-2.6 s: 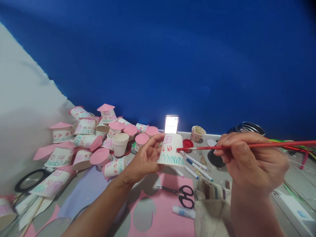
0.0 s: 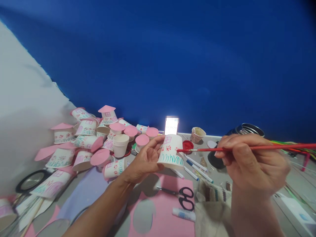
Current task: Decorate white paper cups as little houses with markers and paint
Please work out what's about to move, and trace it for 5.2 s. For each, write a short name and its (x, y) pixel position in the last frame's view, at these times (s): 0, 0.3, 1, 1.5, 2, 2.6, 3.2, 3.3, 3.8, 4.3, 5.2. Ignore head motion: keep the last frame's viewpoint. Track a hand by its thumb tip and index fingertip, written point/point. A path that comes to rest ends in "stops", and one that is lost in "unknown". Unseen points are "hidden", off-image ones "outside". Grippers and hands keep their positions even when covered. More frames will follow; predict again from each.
white paper cup with drawn window, grass and red flowers: (171, 151) (172, 152) (172, 153) (172, 153) (172, 154) (170, 153) (173, 155) (173, 155) (173, 155) (169, 153) (161, 158)
long red paintbrush: (247, 148) (249, 148) (249, 147) (250, 148) (250, 147) (249, 147) (250, 148) (250, 148) (252, 147) (222, 153) (226, 143)
left hand: (169, 170)/(169, 137) (170, 170)/(170, 138) (169, 172)/(170, 138) (169, 172)/(170, 139) (168, 172)/(170, 139) (166, 170)/(169, 138) (168, 173)/(171, 139) (168, 173)/(171, 140) (168, 173)/(171, 139) (167, 173)/(168, 136) (160, 174)/(159, 142)
right hand: (234, 143)/(226, 147) (235, 142)/(227, 146) (235, 141)/(227, 147) (234, 141)/(227, 145) (234, 140)/(227, 145) (234, 141)/(227, 146) (232, 142)/(223, 147) (233, 142)/(224, 147) (233, 141)/(225, 147) (196, 161)/(195, 132) (203, 144)/(195, 136)

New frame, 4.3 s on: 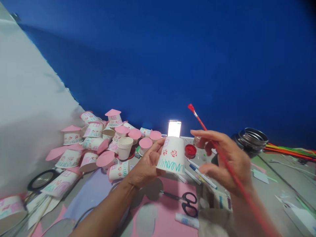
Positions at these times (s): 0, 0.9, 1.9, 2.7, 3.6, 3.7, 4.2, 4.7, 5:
white paper cup with drawn window, grass and red flowers: (172, 155) (164, 160) (155, 163) stops
long red paintbrush: (222, 155) (227, 146) (204, 160) (200, 169) (204, 168) (204, 168) (207, 167) stops
left hand: (169, 175)/(171, 139) (162, 176)/(162, 144) (156, 182)/(152, 151) (154, 184)/(152, 152) (155, 185)/(152, 152) stops
right hand: (196, 163)/(196, 135) (204, 147)/(196, 139) (191, 162)/(188, 161) (190, 170)/(184, 173) (195, 169)/(189, 172) stops

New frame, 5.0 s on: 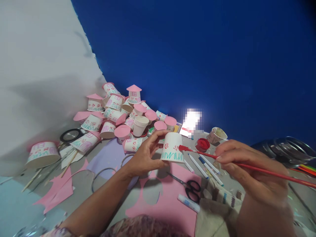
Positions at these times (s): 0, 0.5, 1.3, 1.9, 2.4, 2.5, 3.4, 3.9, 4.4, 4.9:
long red paintbrush: (242, 165) (246, 160) (246, 159) (243, 159) (243, 159) (244, 159) (243, 159) (250, 159) (251, 160) (261, 160)
right hand: (223, 163)/(220, 164) (226, 156)/(225, 157) (224, 156)/(223, 158) (224, 155)/(221, 157) (222, 156)/(219, 158) (223, 156)/(221, 157) (223, 155)/(220, 157) (227, 155)/(226, 157) (228, 156)/(228, 158) (237, 155)/(236, 156)

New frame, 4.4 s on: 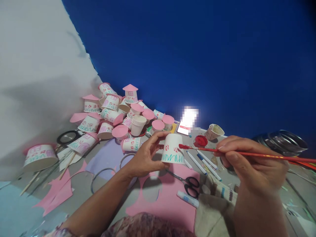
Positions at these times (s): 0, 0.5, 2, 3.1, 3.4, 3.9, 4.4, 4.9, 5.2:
long red paintbrush: (244, 154) (253, 153) (254, 155) (253, 154) (253, 155) (254, 154) (258, 153) stops
left hand: (170, 168)/(171, 135) (172, 162)/(169, 133) (175, 164)/(172, 135) (174, 168)/(173, 135) stops
right hand: (223, 151)/(222, 153) (231, 149)/(229, 150) (227, 152)/(224, 154) (228, 151)/(223, 153) (227, 151)/(223, 153) (228, 152)/(224, 153) (231, 151)/(227, 153) stops

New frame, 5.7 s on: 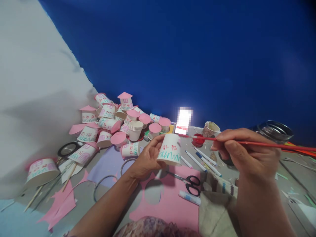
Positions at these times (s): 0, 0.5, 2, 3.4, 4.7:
long red paintbrush: (244, 143) (202, 161) (216, 143) (221, 143) (227, 143)
left hand: (169, 166)/(168, 136) (175, 170)/(169, 136) (165, 165)/(165, 137) (167, 167)/(166, 138) (168, 168)/(168, 139)
right hand: (222, 141)/(216, 141) (179, 167)/(179, 134) (203, 145)/(194, 146) (206, 145)/(196, 147) (210, 145)/(200, 148)

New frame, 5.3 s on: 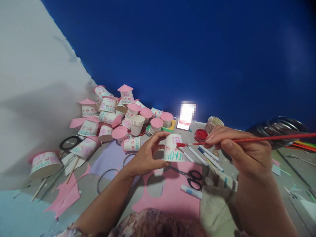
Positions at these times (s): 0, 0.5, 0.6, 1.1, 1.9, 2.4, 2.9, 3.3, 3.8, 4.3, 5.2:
white paper cup with drawn window, grass and red flowers: (174, 147) (174, 149) (174, 149) (173, 150) (174, 152) (173, 156) (173, 157) (173, 157) (172, 155) (174, 151) (174, 145)
long red paintbrush: (239, 140) (235, 141) (233, 142) (233, 142) (233, 143) (233, 144) (235, 144) (236, 144) (235, 142) (247, 138) (260, 143)
left hand: (171, 165)/(172, 136) (170, 166)/(172, 137) (170, 167)/(172, 137) (169, 167)/(172, 137) (168, 168)/(174, 139) (168, 171)/(176, 143) (168, 172)/(176, 142) (169, 172)/(176, 143) (167, 171)/(173, 141) (169, 169)/(172, 138) (169, 160)/(165, 127)
right hand: (221, 142)/(209, 144) (219, 143)/(206, 146) (216, 144)/(204, 147) (215, 145)/(205, 149) (216, 146)/(206, 148) (214, 147)/(205, 150) (217, 147)/(208, 151) (218, 148)/(209, 152) (218, 147)/(209, 149) (236, 138)/(224, 139) (236, 137)/(218, 130)

